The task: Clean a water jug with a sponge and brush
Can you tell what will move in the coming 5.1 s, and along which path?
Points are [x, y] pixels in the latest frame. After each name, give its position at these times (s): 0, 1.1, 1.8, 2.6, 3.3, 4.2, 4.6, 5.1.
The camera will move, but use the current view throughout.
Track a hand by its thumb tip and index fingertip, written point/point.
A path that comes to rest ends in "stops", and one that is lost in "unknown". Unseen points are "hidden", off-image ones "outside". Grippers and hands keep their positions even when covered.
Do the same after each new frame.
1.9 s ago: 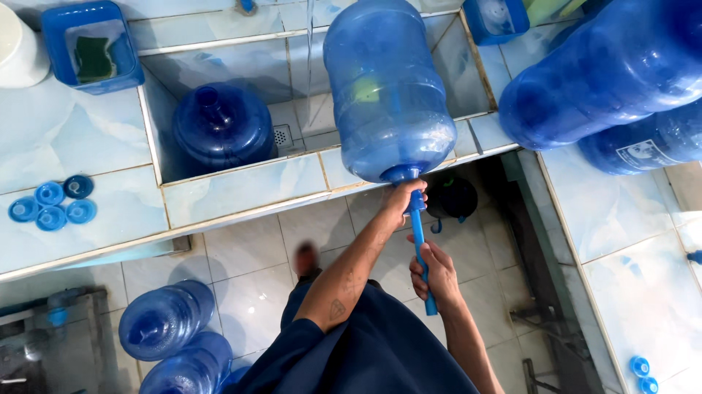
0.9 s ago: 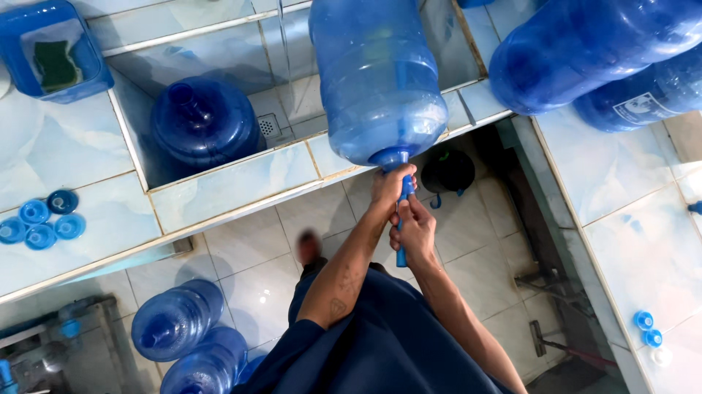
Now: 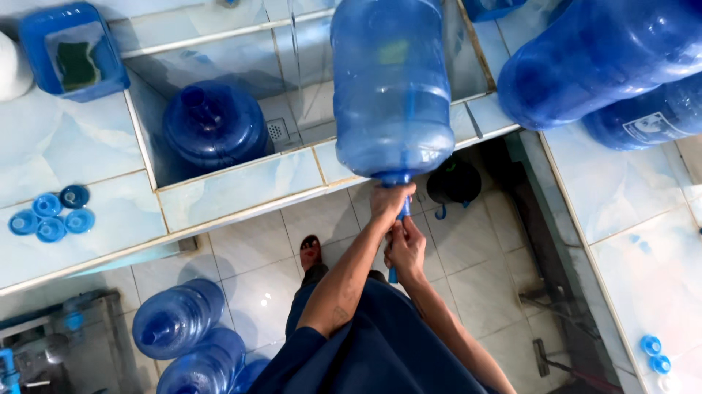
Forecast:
translucent blue water jug: [392, 88] [382, 80] [389, 85] [364, 79] [357, 78] [355, 82] [362, 79] [364, 83]
long blue-handled sponge brush: [404, 182] [390, 163] [394, 162] [400, 168] [389, 163] [405, 202] [410, 197] [390, 164]
left hand: [415, 188]/[409, 192] [410, 188]/[406, 192] [412, 189]/[409, 193] [412, 177]/[410, 179] [406, 175]/[405, 178] [411, 169]/[404, 175] [418, 174]/[401, 172] [417, 181]/[411, 184]
right hand: [402, 220]/[396, 215] [397, 228]/[393, 221] [397, 232]/[394, 223] [404, 220]/[396, 212] [393, 228]/[400, 205] [414, 233]/[412, 211] [415, 222]/[411, 203] [411, 222]/[400, 215]

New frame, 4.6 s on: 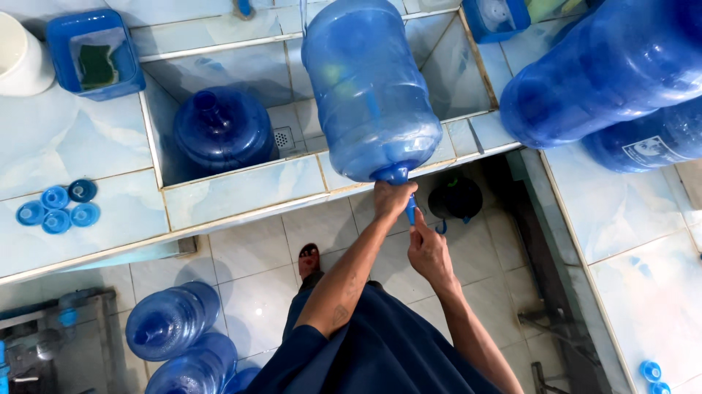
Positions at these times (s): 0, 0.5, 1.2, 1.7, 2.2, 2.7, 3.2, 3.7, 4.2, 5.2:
translucent blue water jug: [369, 91] [371, 94] [388, 99] [385, 108] [388, 110] [383, 112] [382, 125] [377, 118] [384, 117] [382, 122]
long blue-handled sponge brush: [410, 207] [392, 174] [404, 179] [418, 229] [420, 232] [416, 238] [421, 254] [425, 258] [424, 258] [431, 261]
left hand: [419, 185]/[403, 183] [418, 191]/[411, 194] [425, 193]/[418, 195] [429, 204]/[421, 207] [426, 210]/[424, 214] [432, 208]/[417, 209] [433, 206]/[426, 210] [434, 206]/[430, 202] [425, 211]/[423, 212] [437, 214]/[430, 220]
right hand: [414, 232]/[411, 213] [410, 231]/[399, 224] [416, 245]/[404, 234] [428, 272]/[429, 250] [424, 282]/[430, 257] [414, 263]/[418, 239] [431, 299]/[432, 272] [442, 317]/[446, 288] [445, 318]/[448, 289] [445, 322]/[447, 294]

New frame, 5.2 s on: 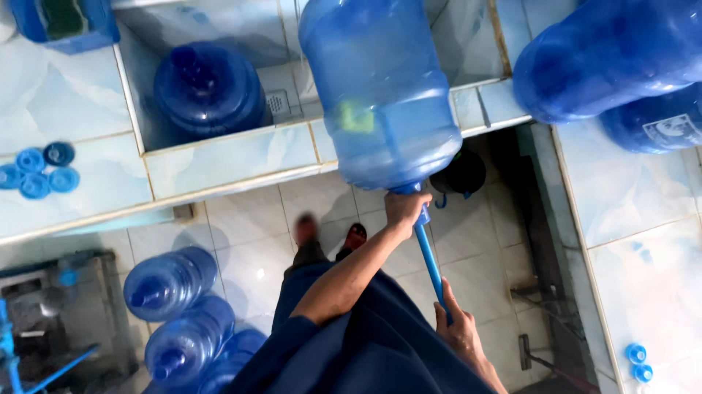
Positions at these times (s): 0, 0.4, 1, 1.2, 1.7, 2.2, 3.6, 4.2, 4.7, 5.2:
translucent blue water jug: [378, 90] [386, 95] [390, 95] [388, 96] [391, 93] [394, 87] [396, 90] [386, 95] [379, 95] [388, 93]
long blue-handled sponge brush: [424, 241] [425, 244] [423, 232] [427, 233] [429, 232] [421, 227] [412, 231] stops
left hand: [434, 192]/[426, 198] [432, 206]/[426, 207] [433, 202]/[428, 203] [433, 200]/[429, 202] [437, 201]/[432, 200] [432, 196]/[428, 196] [421, 205]/[420, 198] [428, 214]/[422, 212] [423, 213]/[419, 212] [428, 207]/[422, 207]
right hand: [435, 303]/[439, 275] [436, 303]/[443, 275] [425, 255]/[428, 241] [425, 252]/[430, 235] [432, 247]/[434, 226] [430, 243]/[410, 239] [418, 247]/[403, 253] [404, 250]/[417, 264] [398, 269]/[406, 271] [399, 274]/[412, 270]

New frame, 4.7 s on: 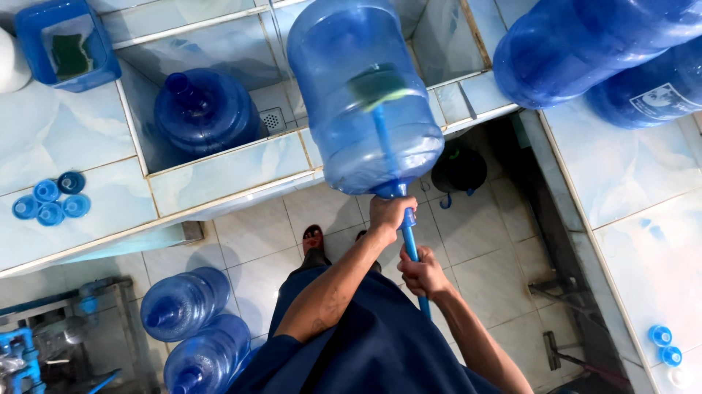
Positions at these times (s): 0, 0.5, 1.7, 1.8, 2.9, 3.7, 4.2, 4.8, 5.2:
left hand: [416, 206]/[413, 205] [421, 200]/[415, 201] [414, 205]/[409, 203] [412, 202]/[407, 201] [419, 194]/[415, 197] [413, 190]/[406, 188] [411, 185]/[409, 191] [411, 189]/[408, 194] [416, 179]/[409, 182]
right hand: [398, 265]/[406, 265] [398, 269]/[412, 264] [403, 258]/[407, 258] [401, 262]/[404, 261] [394, 259]/[406, 257] [395, 266]/[406, 262] [398, 282]/[412, 277] [398, 277]/[405, 277] [401, 275]/[413, 274]

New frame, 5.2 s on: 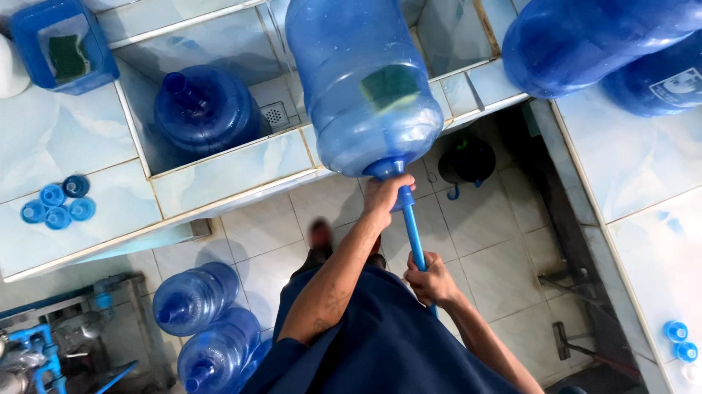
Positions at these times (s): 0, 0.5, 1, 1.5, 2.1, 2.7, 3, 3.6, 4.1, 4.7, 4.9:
translucent blue water jug: [362, 81] [357, 85] [344, 91] [360, 83] [351, 91] [341, 90] [343, 89] [335, 88] [355, 84] [362, 83] [355, 83]
left hand: [419, 176]/[413, 179] [412, 185]/[408, 175] [416, 184]/[409, 183] [412, 187]/[407, 185] [417, 194]/[411, 193] [413, 184]/[404, 185] [415, 184]/[406, 184] [414, 176]/[402, 179] [417, 175]/[407, 178] [414, 178]/[405, 181] [407, 172]/[407, 163]
right hand: [406, 274]/[418, 273] [404, 277]/[410, 274] [405, 271]/[411, 268] [399, 265]/[404, 263] [408, 273]/[412, 274] [410, 242]/[398, 247] [416, 231]/[400, 239] [418, 251]/[407, 255] [420, 250]/[410, 256] [411, 255]/[406, 256] [413, 251]/[403, 257]

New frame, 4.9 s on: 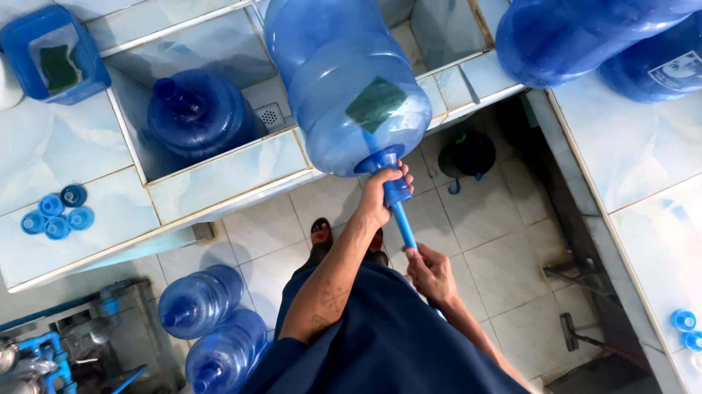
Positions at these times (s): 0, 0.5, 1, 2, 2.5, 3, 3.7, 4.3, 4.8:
translucent blue water jug: [347, 80] [334, 82] [343, 75] [330, 81] [336, 78] [321, 88] [324, 85] [349, 72] [370, 55]
long blue-handled sponge brush: [404, 224] [408, 223] [402, 223] [413, 230] [397, 234] [400, 238] [404, 239] [426, 241] [493, 215]
left hand: [403, 169]/[402, 159] [412, 168]/[406, 167] [398, 160]/[393, 163] [403, 163]/[400, 164] [394, 157]/[388, 163] [380, 163]/[383, 151] [382, 153]/[377, 157] [393, 160]/[399, 144] [461, 105]/[458, 107]
right hand: [411, 248]/[402, 254] [417, 242]/[404, 249] [409, 246]/[401, 255] [417, 247]/[420, 240] [407, 258]/[408, 273] [414, 262]/[407, 270] [412, 264]/[405, 260] [452, 279]/[440, 286] [493, 250]/[505, 236]

